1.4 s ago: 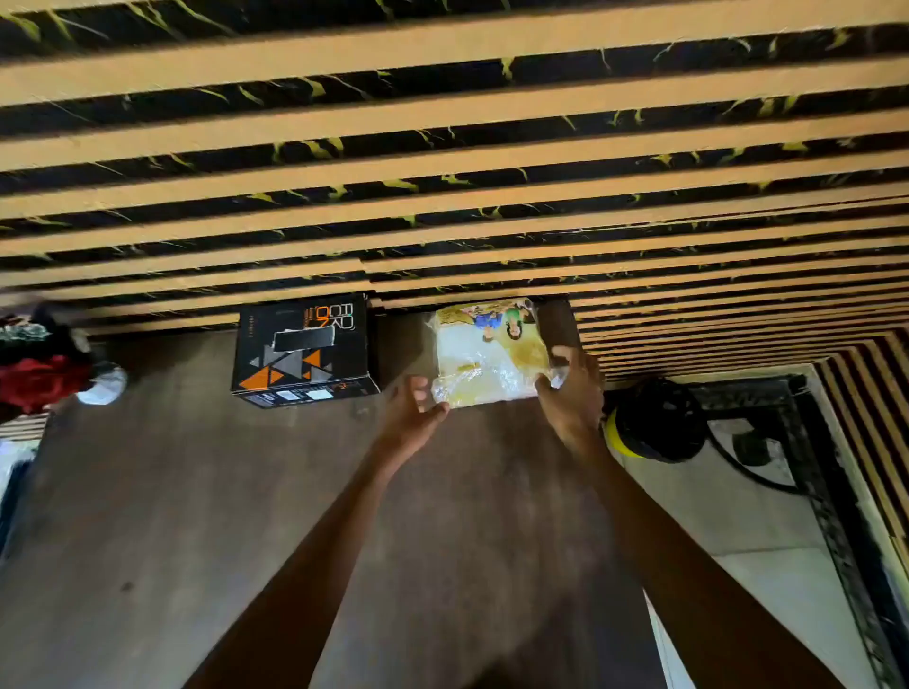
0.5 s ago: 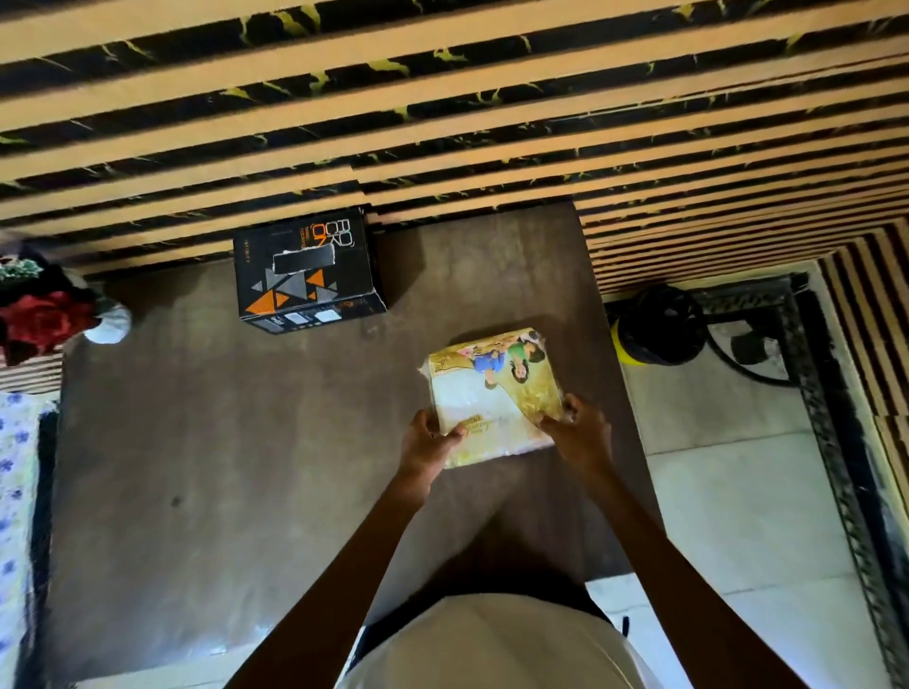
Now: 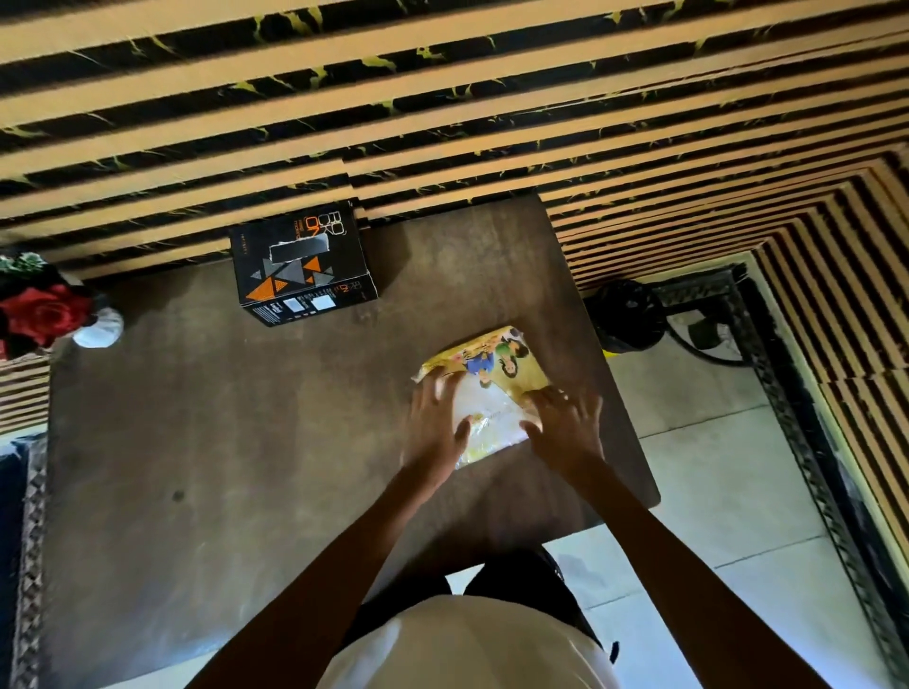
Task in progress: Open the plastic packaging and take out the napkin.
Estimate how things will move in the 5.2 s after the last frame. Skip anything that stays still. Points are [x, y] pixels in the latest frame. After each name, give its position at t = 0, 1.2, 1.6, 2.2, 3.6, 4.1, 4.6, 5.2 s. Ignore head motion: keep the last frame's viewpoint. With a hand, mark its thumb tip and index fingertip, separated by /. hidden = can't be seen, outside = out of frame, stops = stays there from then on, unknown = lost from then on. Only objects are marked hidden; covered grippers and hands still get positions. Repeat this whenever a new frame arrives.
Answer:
clear and yellow plastic packaging: [486, 391] [497, 399] [498, 397] [503, 399] [519, 429] [454, 371] [454, 346] [492, 338]
white napkin stack with orange border: [489, 399] [494, 403] [495, 399] [497, 400] [511, 431] [609, 376] [568, 366] [532, 441]
left hand: [471, 418]/[456, 375] [522, 469]/[506, 458] [518, 471]/[505, 466] [508, 429]/[504, 434] [459, 398]/[460, 402] [382, 370]/[371, 374] [408, 368]/[406, 371] [435, 361]/[419, 356]
right hand: [525, 438]/[535, 412] [554, 456]/[558, 461] [564, 456]/[562, 446] [531, 466]/[531, 446] [545, 422]/[539, 417] [639, 381]/[632, 363] [610, 368]/[586, 352] [556, 424]/[553, 406]

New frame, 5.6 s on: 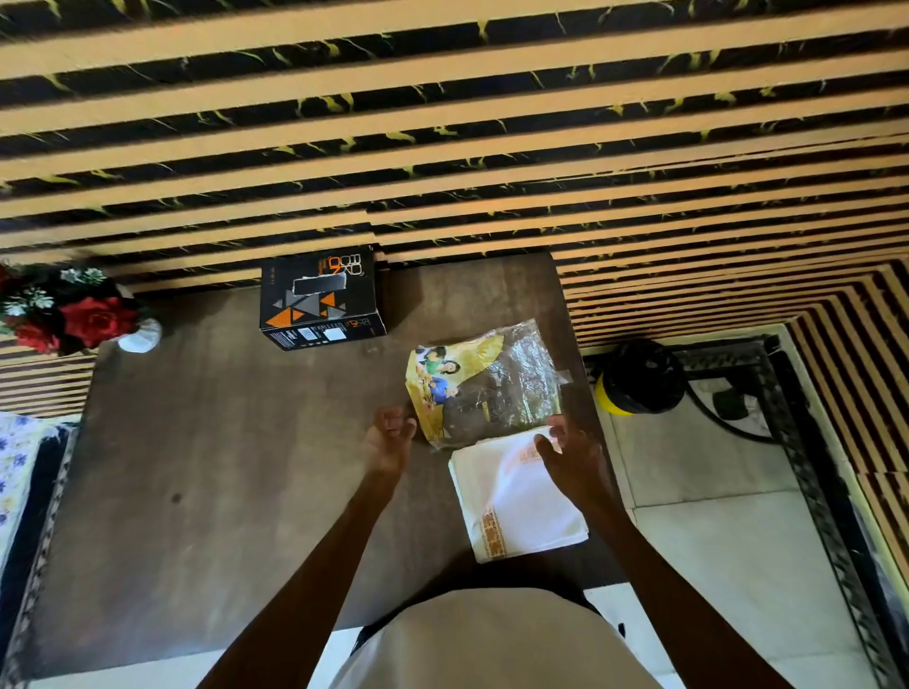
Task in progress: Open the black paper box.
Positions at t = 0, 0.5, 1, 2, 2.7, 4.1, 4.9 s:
black paper box with orange triangles: [321, 298] [321, 298] [324, 294] [305, 437] [280, 441] [285, 427] [280, 441]
left hand: [412, 425]/[400, 418] [358, 356]/[361, 347] [341, 291]/[326, 277] [302, 441]/[304, 453] [257, 448]/[284, 459] [256, 441]/[280, 452] [302, 493]/[297, 472]
right hand: [538, 437]/[550, 425] [435, 362]/[428, 358] [376, 302]/[386, 288] [324, 509]/[339, 375] [287, 511]/[339, 388] [400, 455]/[406, 404] [381, 446]/[384, 432]

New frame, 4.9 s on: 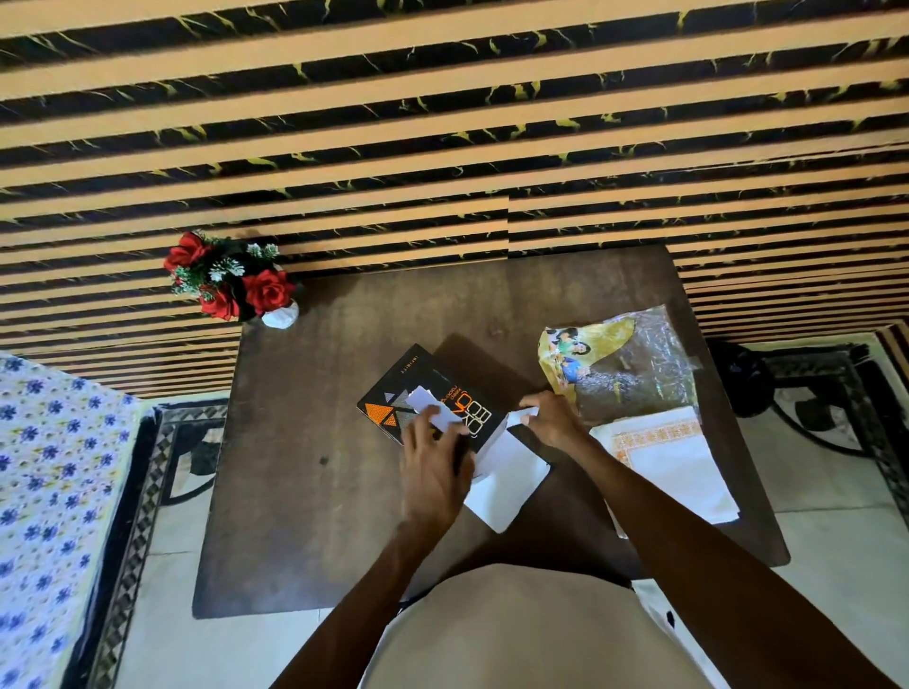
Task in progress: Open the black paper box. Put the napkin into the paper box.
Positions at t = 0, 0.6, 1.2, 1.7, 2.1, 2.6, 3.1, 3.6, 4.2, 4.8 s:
white napkin stack with orange border: [668, 469] [662, 472] [635, 470] [637, 468] [670, 450] [638, 438] [620, 442] [611, 450] [570, 427] [545, 448]
black paper box with orange triangles: [430, 408] [433, 409] [453, 406] [456, 408] [457, 408] [455, 408] [453, 406] [452, 405] [448, 406] [444, 403]
left hand: [470, 452]/[462, 433] [479, 461]/[476, 459] [509, 456]/[509, 427] [512, 473]/[514, 421] [509, 472]/[514, 419] [513, 474]/[514, 418] [508, 476]/[512, 417] [509, 462]/[529, 387] [504, 484]/[528, 384] [506, 475]/[512, 382]
right hand: [523, 417]/[521, 406] [606, 437]/[613, 426] [672, 472]/[683, 477] [672, 472]/[670, 469] [705, 455]/[693, 431] [678, 446]/[667, 440] [667, 458]/[666, 462] [656, 479]/[651, 465] [617, 448]/[597, 442] [589, 457]/[586, 448]

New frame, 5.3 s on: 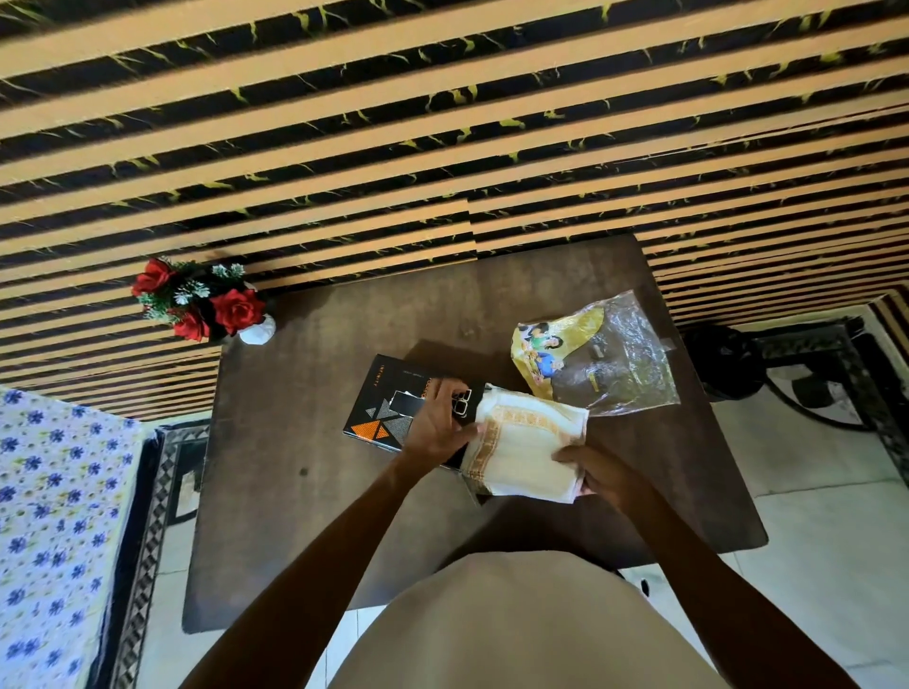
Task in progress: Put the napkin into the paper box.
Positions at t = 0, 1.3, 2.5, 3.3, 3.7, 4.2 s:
white napkin stack with orange border: [525, 446] [514, 457] [500, 447] [485, 442] [475, 435] [411, 406]
left hand: [482, 428]/[466, 391] [471, 432]/[474, 409] [467, 444]/[476, 413] [453, 448]/[441, 411] [456, 450]/[442, 408] [465, 456]/[448, 414]
right hand: [549, 460]/[552, 448] [534, 455]/[531, 446] [508, 448]/[516, 442] [492, 431]/[496, 431] [466, 443]/[469, 430] [458, 463]/[451, 448]

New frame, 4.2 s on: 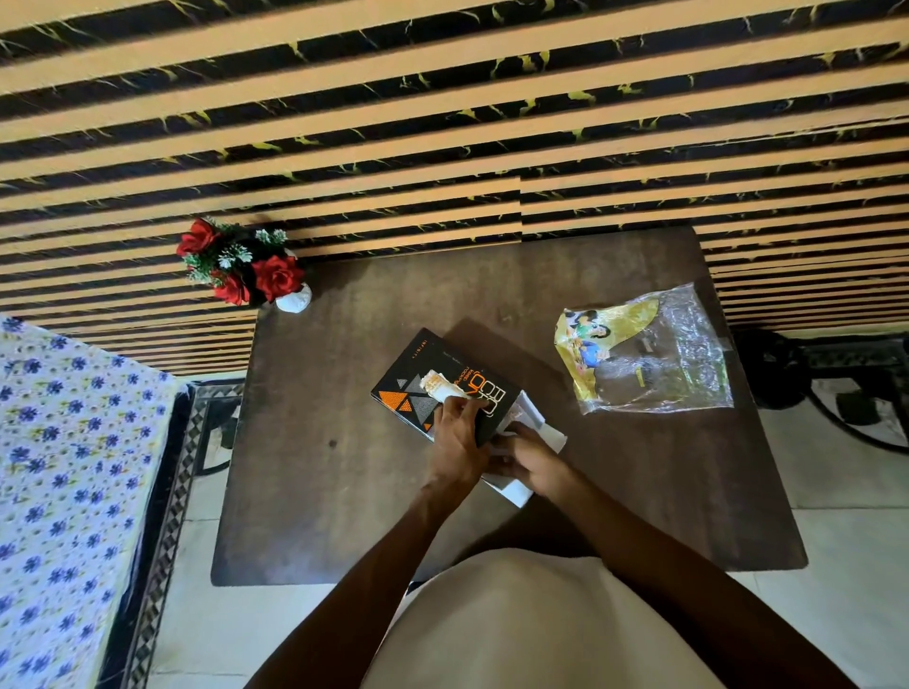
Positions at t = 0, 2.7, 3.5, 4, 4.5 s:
white napkin stack with orange border: [445, 389] [435, 402] [496, 387] [517, 363] [468, 385]
black paper box with orange triangles: [445, 391] [432, 399] [441, 358] [450, 355] [457, 386]
left hand: [498, 446]/[484, 402] [448, 444]/[413, 422] [442, 415]/[428, 374] [491, 409]/[455, 363] [505, 421]/[483, 396]
right hand: [489, 452]/[483, 436] [495, 474]/[483, 461] [525, 348]/[533, 347] [549, 372]/[552, 362] [543, 430]/[556, 417]

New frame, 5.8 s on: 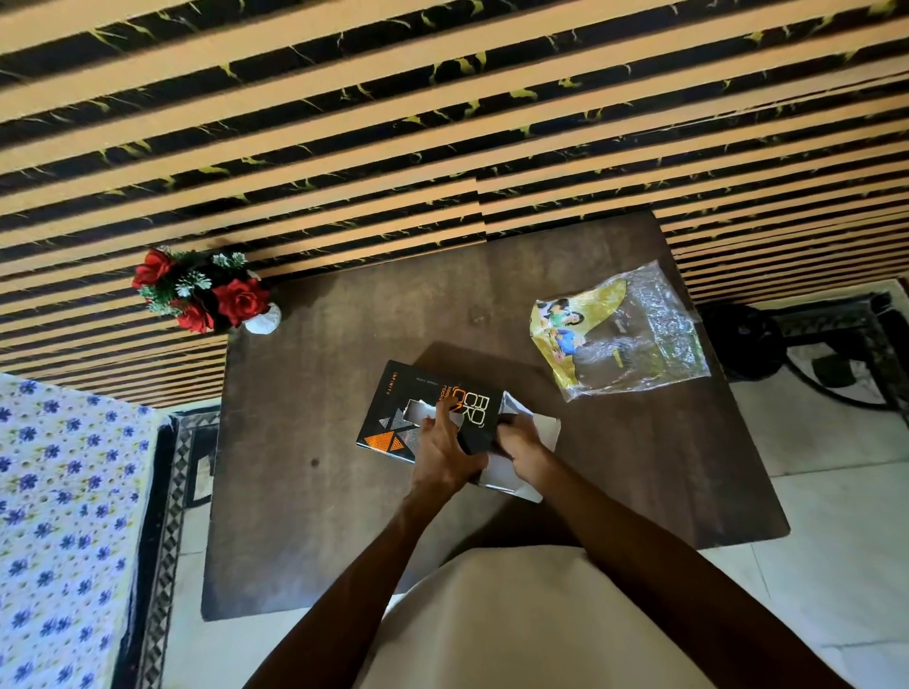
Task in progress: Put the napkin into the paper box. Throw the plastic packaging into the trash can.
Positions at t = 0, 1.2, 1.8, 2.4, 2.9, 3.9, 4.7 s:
white napkin stack with orange border: [423, 413] [416, 424] [416, 424] [421, 424] [424, 392] [411, 265] [411, 265]
black paper box with orange triangles: [430, 416] [424, 422] [421, 426] [426, 425] [427, 396] [410, 275] [410, 275]
left hand: [492, 456]/[459, 401] [491, 457]/[484, 425] [464, 444]/[465, 419] [441, 445]/[362, 408] [400, 424]/[380, 405] [370, 322]/[344, 310] [604, 361]/[574, 341]
right hand: [488, 425]/[481, 425] [541, 431]/[538, 412] [479, 425]/[488, 388] [489, 425]/[496, 396] [451, 420]/[484, 371] [467, 294]/[468, 279] [633, 319]/[657, 300]

